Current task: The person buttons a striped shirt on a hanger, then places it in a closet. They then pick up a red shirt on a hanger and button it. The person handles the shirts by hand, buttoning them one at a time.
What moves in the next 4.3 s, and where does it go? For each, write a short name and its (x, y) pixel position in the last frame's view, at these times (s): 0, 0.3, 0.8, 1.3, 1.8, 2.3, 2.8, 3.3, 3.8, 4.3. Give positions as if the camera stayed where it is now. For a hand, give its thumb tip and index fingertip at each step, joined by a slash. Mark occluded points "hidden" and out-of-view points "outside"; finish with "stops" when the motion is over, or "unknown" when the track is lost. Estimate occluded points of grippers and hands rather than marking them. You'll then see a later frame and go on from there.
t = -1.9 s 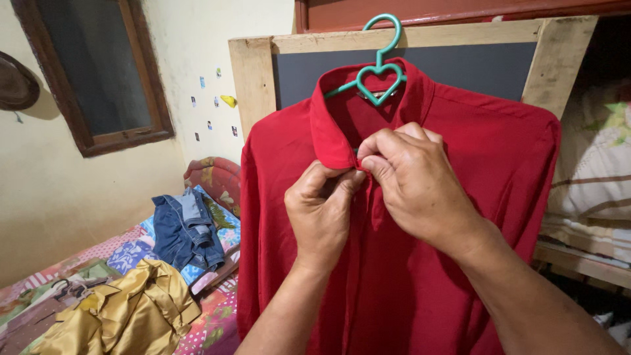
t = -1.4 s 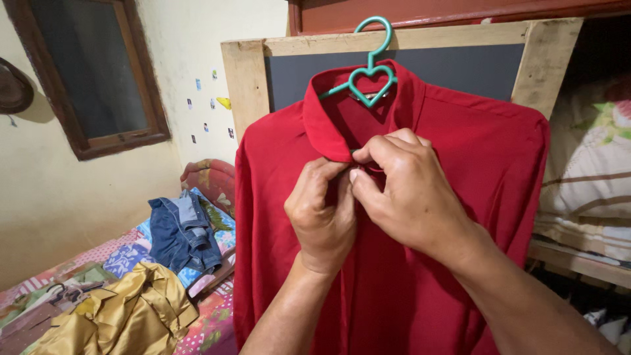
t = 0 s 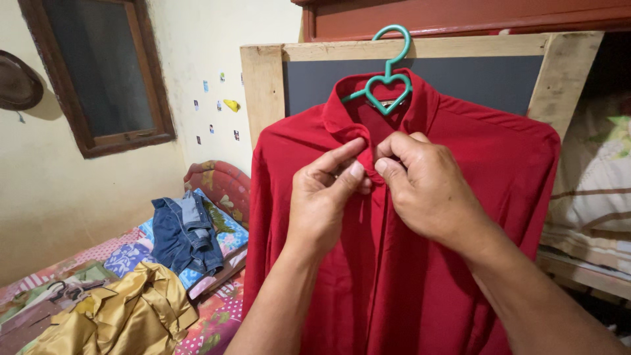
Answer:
left hand: (361, 168)/(362, 142) (371, 177)/(359, 142) (367, 173)/(354, 152) (359, 168)/(353, 153) (358, 167)/(352, 155) (362, 178)/(347, 154) (367, 177)/(352, 156) (355, 174)/(352, 146) (332, 164)/(317, 144) (381, 189)/(377, 179)
right hand: (381, 160)/(381, 157) (381, 160)/(376, 159) (379, 173)/(374, 161) (379, 166)/(374, 157) (376, 169)/(371, 160) (374, 169)/(368, 162) (372, 164)/(372, 168) (367, 183)/(363, 173) (425, 167)/(433, 148) (405, 179)/(407, 156)

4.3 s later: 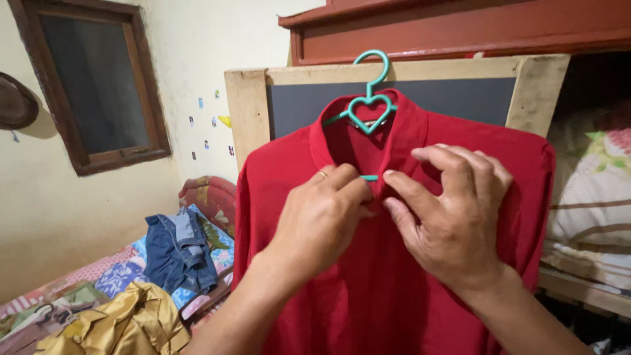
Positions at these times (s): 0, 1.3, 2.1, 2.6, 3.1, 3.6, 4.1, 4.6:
left hand: (366, 207)/(361, 198) (320, 136)/(321, 126) (329, 235)/(328, 213) (330, 195)/(318, 151) (330, 201)/(321, 159) (360, 276)/(361, 237) (356, 241)/(355, 234) (304, 156)/(301, 147)
right hand: (389, 197)/(389, 175) (378, 239)/(383, 178) (370, 254)/(359, 218) (354, 196)/(342, 172) (365, 194)/(357, 177) (363, 191)/(360, 181) (400, 187)/(407, 151) (468, 123)/(471, 106)

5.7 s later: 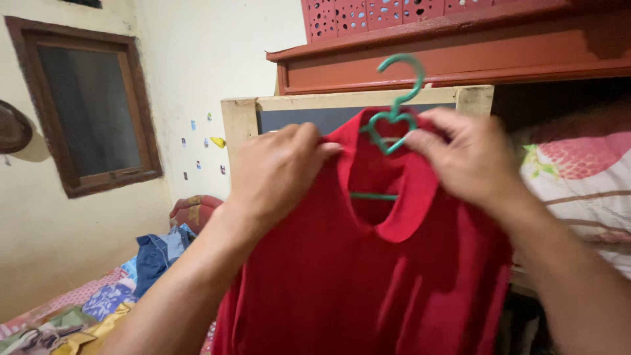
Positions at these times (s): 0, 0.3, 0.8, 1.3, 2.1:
red shirt on a green hanger: (370, 251) (411, 232) (415, 245) (381, 289) (301, 294)
left hand: (334, 150)/(305, 149) (220, 180)/(221, 195) (233, 172)/(228, 157) (380, 153)/(360, 155) (303, 155)/(286, 164)
right hand: (408, 138)/(406, 126) (459, 108)/(460, 96) (440, 121)/(444, 103) (386, 168)/(397, 163) (399, 202)/(404, 207)

